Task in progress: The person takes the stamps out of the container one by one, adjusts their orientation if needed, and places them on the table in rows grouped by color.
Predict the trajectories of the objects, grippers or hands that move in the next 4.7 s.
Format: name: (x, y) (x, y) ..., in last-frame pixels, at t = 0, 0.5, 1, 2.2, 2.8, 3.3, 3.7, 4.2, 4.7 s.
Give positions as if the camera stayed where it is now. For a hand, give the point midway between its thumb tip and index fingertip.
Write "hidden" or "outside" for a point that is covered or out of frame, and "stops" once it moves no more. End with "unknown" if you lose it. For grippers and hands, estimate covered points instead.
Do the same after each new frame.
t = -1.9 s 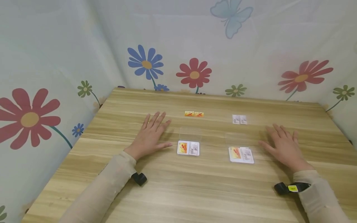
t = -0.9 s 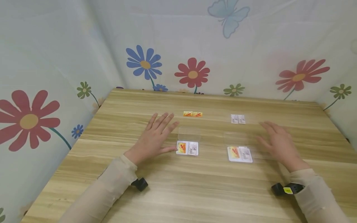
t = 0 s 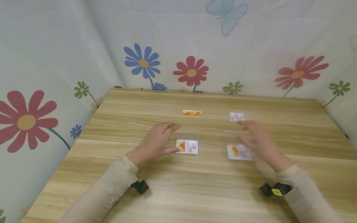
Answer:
left hand: (177, 138) (177, 140) (176, 141) (175, 145) stops
right hand: (232, 129) (221, 131) (213, 132) (192, 139) (186, 142) (181, 143) stops

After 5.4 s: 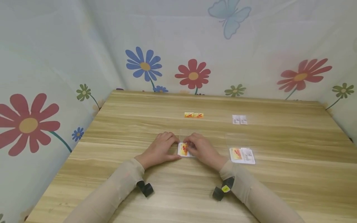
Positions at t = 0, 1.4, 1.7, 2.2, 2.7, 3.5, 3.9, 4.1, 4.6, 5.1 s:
yellow and red stamp: (185, 149) (188, 143) (190, 139) (194, 133) (197, 126) (204, 116) (208, 114) stops
right hand: (181, 144) (188, 140) (191, 136) (195, 131) (198, 126) (205, 117) (208, 114) stops

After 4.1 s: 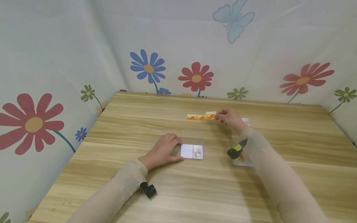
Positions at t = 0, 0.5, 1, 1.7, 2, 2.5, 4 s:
right hand: (211, 116) (213, 116) (213, 118) (212, 118) (214, 117) (217, 110) (215, 115)

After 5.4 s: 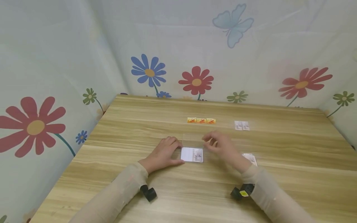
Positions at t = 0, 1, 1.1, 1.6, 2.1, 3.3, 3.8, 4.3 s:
right hand: (199, 142) (194, 151) (194, 151) (194, 151) (195, 151) (196, 149) (196, 148) (200, 144)

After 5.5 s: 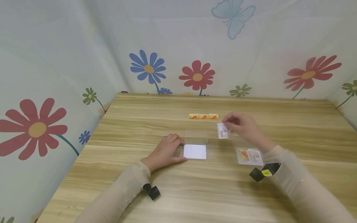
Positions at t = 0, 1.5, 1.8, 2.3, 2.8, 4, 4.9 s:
pale purple and white stamp: (223, 131) (246, 121) (249, 121) (252, 120) (256, 120) (259, 121) (258, 121)
right hand: (219, 124) (241, 114) (244, 114) (247, 114) (251, 113) (253, 116) (254, 117)

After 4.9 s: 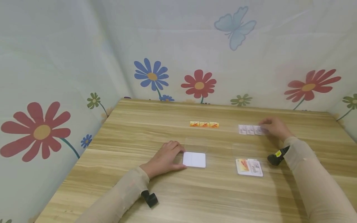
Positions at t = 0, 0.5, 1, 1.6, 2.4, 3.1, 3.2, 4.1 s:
left hand: (182, 158) (182, 159) (183, 159) (183, 158) (193, 150) (206, 152) (208, 154) (221, 162)
right hand: (254, 125) (257, 124) (258, 123) (263, 123) (263, 124) (255, 133) (254, 135) (246, 149)

